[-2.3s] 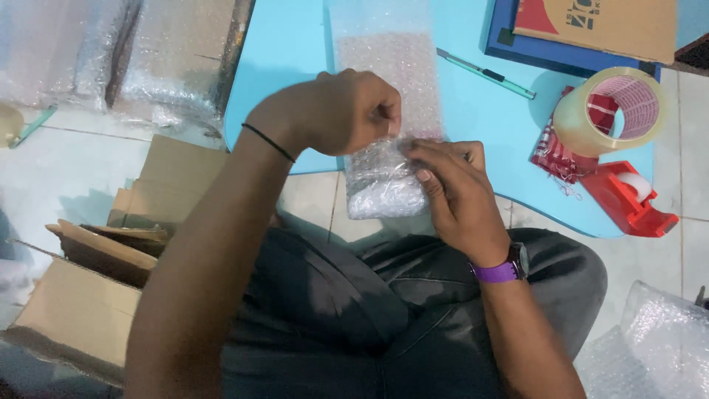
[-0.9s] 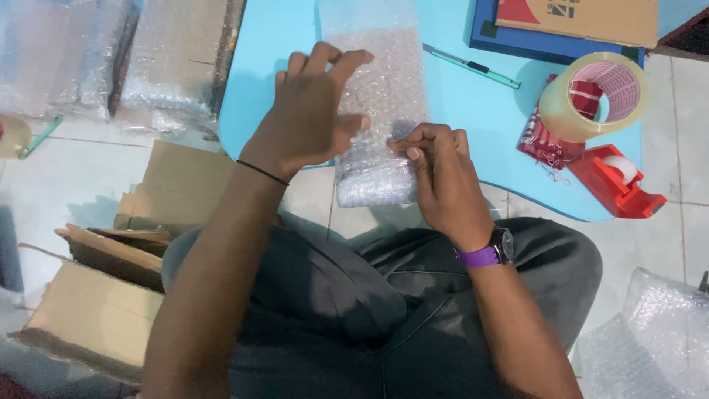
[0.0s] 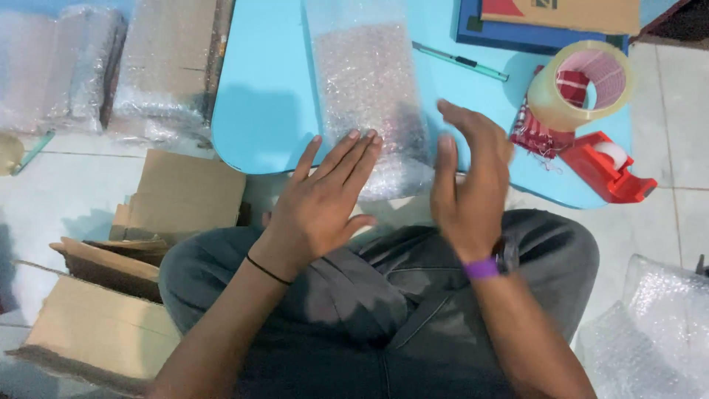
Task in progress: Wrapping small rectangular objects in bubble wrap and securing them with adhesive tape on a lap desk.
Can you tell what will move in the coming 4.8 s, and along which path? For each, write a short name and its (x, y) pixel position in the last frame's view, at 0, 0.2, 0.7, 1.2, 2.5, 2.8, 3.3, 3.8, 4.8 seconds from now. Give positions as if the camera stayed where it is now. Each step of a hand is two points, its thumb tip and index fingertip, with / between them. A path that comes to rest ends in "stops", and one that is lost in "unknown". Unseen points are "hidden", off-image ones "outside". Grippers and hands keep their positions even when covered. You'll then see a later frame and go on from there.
bubble-wrapped rectangular package: (369, 91) (366, 95) (358, 92) (358, 238) (428, 260) (421, 252) (444, 271) (438, 250) (432, 266)
left hand: (372, 221)/(375, 142) (342, 201)/(356, 128) (356, 208)/(351, 141) (332, 230)/(330, 192) (401, 311)/(385, 250) (387, 305)/(381, 254) (446, 307)/(413, 238) (406, 284)/(400, 234) (391, 296)/(392, 259)
right hand: (440, 140)/(443, 109) (359, 224)/(368, 173) (400, 189)/(359, 156) (412, 342)/(372, 317) (491, 266)/(491, 266) (548, 256)/(533, 248) (539, 271)/(521, 270) (563, 228)/(560, 235) (591, 207)/(570, 232)

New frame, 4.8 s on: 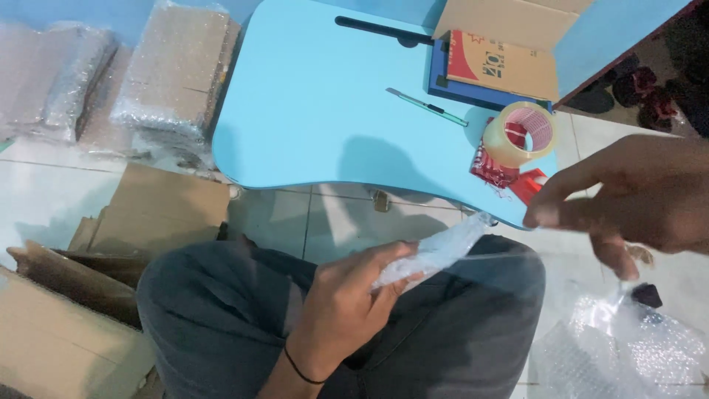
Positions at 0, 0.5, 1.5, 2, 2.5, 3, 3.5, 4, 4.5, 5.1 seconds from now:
bubble-wrapped rectangular package: (436, 250) (380, 276) (380, 280) (374, 287) (376, 283) (383, 286) (390, 289) (389, 289) (377, 298) (382, 316)
left hand: (400, 281)/(404, 245) (337, 201)/(344, 225) (372, 239)/(391, 236) (356, 205)/(366, 200) (365, 181)/(374, 183) (365, 253)/(348, 183) (366, 244)/(363, 250) (368, 258)/(369, 241) (359, 263)/(355, 233) (357, 266)/(349, 262)
right hand: (550, 205)/(535, 228) (443, 217)/(416, 189) (400, 229)/(389, 214) (392, 226)/(392, 203) (378, 215)/(405, 167) (418, 212)/(428, 201) (423, 180)/(429, 171) (428, 199)/(429, 192) (431, 337)/(428, 327) (395, 387)/(396, 379)

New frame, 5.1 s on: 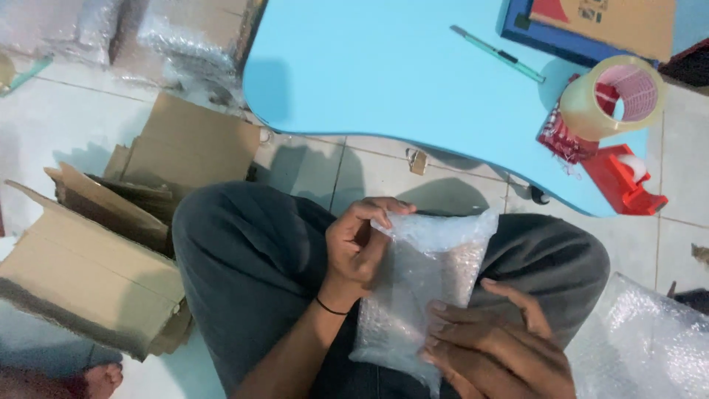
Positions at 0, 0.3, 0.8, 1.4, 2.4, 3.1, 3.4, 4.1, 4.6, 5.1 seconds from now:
bubble-wrapped rectangular package: (419, 290) (421, 297) (417, 304) (413, 306) (409, 291) (434, 280) (484, 158) (411, 76) (425, 82) (430, 81)
left hand: (395, 233)/(387, 227) (385, 243)/(384, 234) (384, 250)/(377, 242) (377, 247)/(375, 232) (369, 230)/(377, 214) (422, 211)/(438, 201) (418, 23)/outside (363, 98)/(342, 67) (368, 96)/(354, 32) (379, 119)/(358, 45)
right hand: (425, 367)/(427, 359) (405, 359)/(409, 356) (397, 368)/(390, 352) (402, 363)/(395, 338) (385, 373)/(389, 331) (473, 206)/(503, 237) outside/(503, 23) (335, 12)/(334, 24) (358, 18)/(341, 10) (519, 39)/(514, 15)

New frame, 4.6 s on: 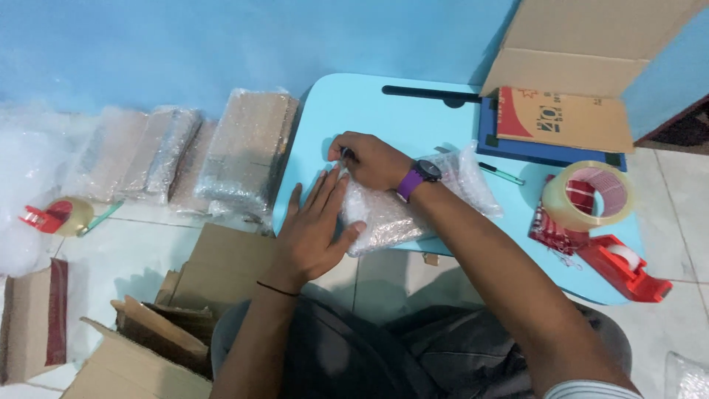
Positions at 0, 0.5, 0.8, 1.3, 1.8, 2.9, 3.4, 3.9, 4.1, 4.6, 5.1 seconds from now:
bubble-wrapped rectangular package: (410, 205) (413, 207) (407, 203) (412, 221) (394, 197) (392, 178) (389, 172) (395, 184) (394, 187) (408, 195) (407, 191)
green utility knife: (495, 172) (495, 172) (495, 172) (495, 172) (495, 172) (495, 172) (509, 274) (515, 244) (510, 238) hidden hidden
left hand: (361, 226)/(346, 178) (374, 241)/(351, 184) (376, 241)/(353, 180) (383, 296)/(359, 235) (303, 210)/(303, 170) (313, 179)/(333, 168) (310, 180)/(331, 177) (318, 187)/(331, 194) (320, 193)/(330, 202) (316, 204)/(290, 176) (312, 206)/(322, 177)
right hand: (350, 162)/(336, 158) (477, 172)/(472, 150) (424, 190)/(430, 157) (479, 157)/(468, 131) (518, 164)/(481, 143) (518, 244)/(531, 229) (571, 266)/(568, 263) (528, 282)/(540, 289) (516, 278)/(524, 277) (477, 182)/(469, 187) (492, 182)/(477, 171)

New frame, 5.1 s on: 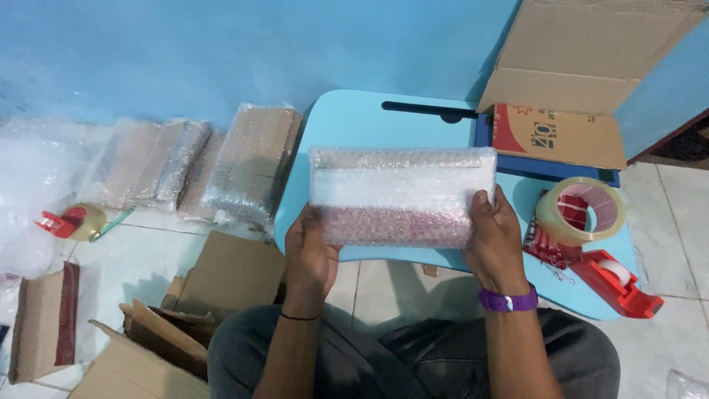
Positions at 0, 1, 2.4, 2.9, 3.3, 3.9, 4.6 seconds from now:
bubble-wrapped rectangular package: (401, 196) (407, 193) (385, 225) (387, 198) (383, 189) stops
left hand: (309, 209)/(320, 182) (314, 217)/(309, 193) (316, 223)/(324, 191) (361, 238)/(358, 230) (356, 226)/(359, 228) (354, 228)/(357, 234) (352, 223)/(339, 216)
right hand: (482, 188)/(470, 178) (501, 197)/(486, 186) (433, 203)/(428, 179) (410, 229)/(403, 213) (374, 256)/(363, 238) (374, 256)/(370, 227) (375, 243)/(374, 230)

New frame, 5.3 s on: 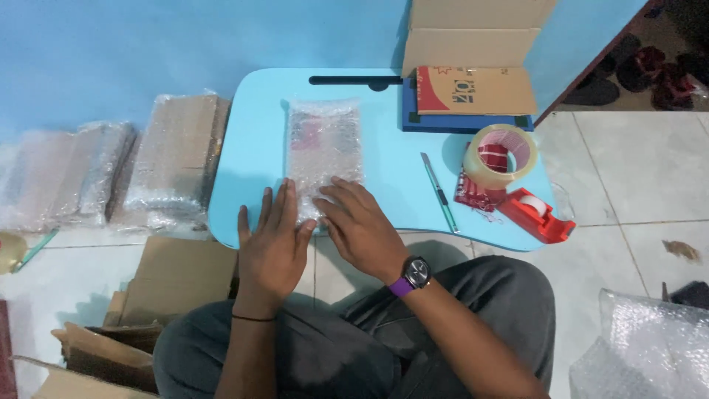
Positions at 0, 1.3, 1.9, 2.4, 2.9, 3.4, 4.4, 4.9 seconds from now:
large roll of clear packing tape: (501, 156) (494, 122) (466, 194) (431, 286) (480, 140) (482, 155) (483, 185) (471, 151)
red tape dispenser: (536, 216) (536, 216) (536, 216) (536, 216) (536, 216) (536, 216) (536, 216) (511, 201)
left hand: (315, 222)/(292, 186) (503, 144)/(494, 119) (470, 214)/(471, 163) (446, 276)/(447, 267) (487, 151)/(496, 119) (484, 170)/(505, 134) (483, 189)/(462, 191) (478, 181)/(470, 171)
right hand: (324, 220)/(316, 203) (535, 156)/(534, 160) (536, 217)/(526, 215) (484, 245)/(477, 236) (538, 149)/(532, 135) (521, 151)/(509, 143) (504, 183)/(503, 144) (526, 225)/(551, 185)

